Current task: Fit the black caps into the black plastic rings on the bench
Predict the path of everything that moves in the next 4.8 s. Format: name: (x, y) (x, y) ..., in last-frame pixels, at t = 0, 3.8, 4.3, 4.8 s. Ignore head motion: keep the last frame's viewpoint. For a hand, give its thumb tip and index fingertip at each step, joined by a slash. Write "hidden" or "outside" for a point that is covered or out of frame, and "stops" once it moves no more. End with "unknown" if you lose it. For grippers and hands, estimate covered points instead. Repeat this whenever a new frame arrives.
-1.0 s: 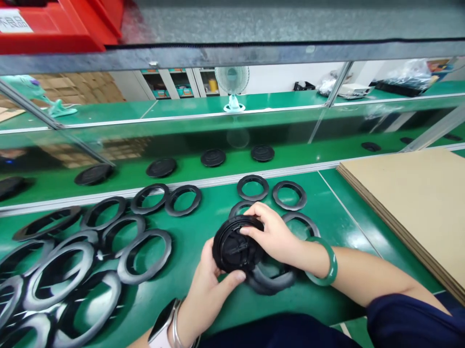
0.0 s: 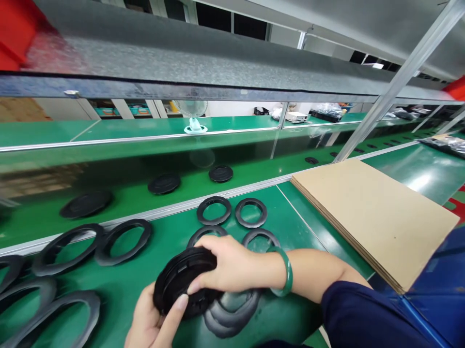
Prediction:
black round cap: hidden (260, 161) (161, 309) outside
left hand: (183, 289)/(174, 276) outside outside outside
right hand: (183, 291)/(192, 259) (255, 156)/(260, 159) (166, 305)/(160, 308) outside

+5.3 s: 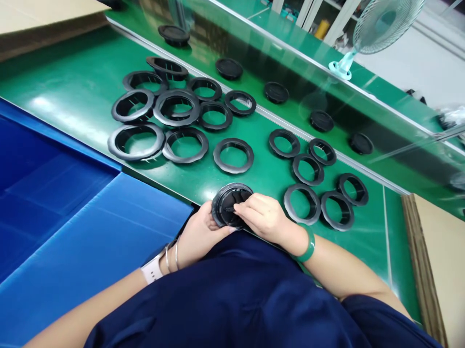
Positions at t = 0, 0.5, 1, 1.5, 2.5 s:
right hand: (239, 212)/(236, 212) (239, 211)/(237, 210) (239, 212)/(238, 216) (241, 212)/(239, 216) (246, 195)/(246, 191)

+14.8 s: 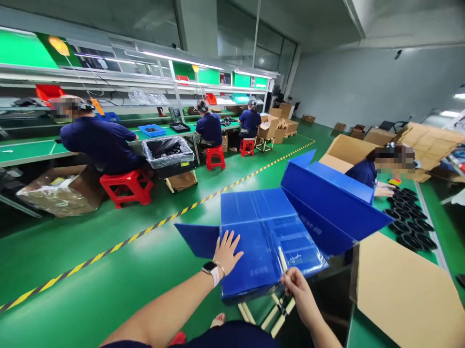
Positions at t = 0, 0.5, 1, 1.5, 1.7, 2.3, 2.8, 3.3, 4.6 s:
blue corrugated plastic box: (263, 242) (261, 237) (262, 236) (264, 239) (262, 240) (272, 251) (270, 252) (254, 253) (244, 233)
scissors: (284, 268) (300, 285) (293, 286) (292, 281) (293, 280) (315, 271) (300, 267) (295, 274) (264, 269)
left hand: (239, 246)/(237, 231) (253, 266)/(245, 247) (253, 263)/(246, 244) (251, 264)/(244, 245) (250, 265)/(244, 246) (260, 324)/(273, 308) (274, 319)/(269, 310) (250, 264)/(246, 261) (232, 229)/(228, 233)
right hand: (285, 272)/(285, 278) (307, 289)/(298, 286) (295, 285)/(297, 286) (294, 280)/(296, 282) (299, 279)/(300, 281) (318, 273)/(320, 278) (305, 275)/(302, 277) (297, 282)/(292, 284) (263, 274)/(265, 272)

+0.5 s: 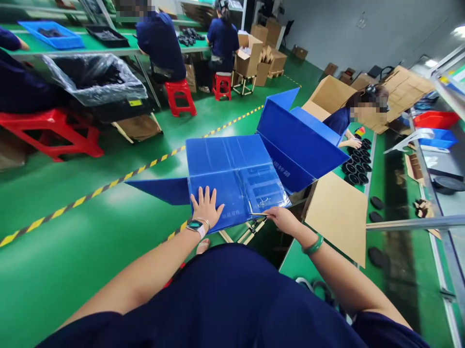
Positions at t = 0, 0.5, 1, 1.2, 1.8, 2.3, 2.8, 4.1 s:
blue corrugated plastic box: (231, 181) (232, 180) (234, 182) (232, 183) (240, 192) (240, 193) (224, 194) (214, 179)
scissors: (263, 214) (257, 215) (257, 212) (258, 211) (276, 203) (265, 202) (259, 206) (236, 207)
left hand: (223, 204)/(215, 190) (223, 202)/(216, 188) (221, 203)/(214, 189) (220, 204)/(214, 190) (228, 242)/(240, 231) (241, 237)/(237, 233) (219, 203)/(216, 201) (200, 175)/(197, 179)
right hand: (268, 216)/(261, 215) (259, 214)/(261, 215) (259, 211)/(260, 212) (262, 210)/(263, 211) (278, 204)/(280, 207) (268, 207)/(266, 208) (260, 211)/(257, 214) (235, 211)/(237, 210)

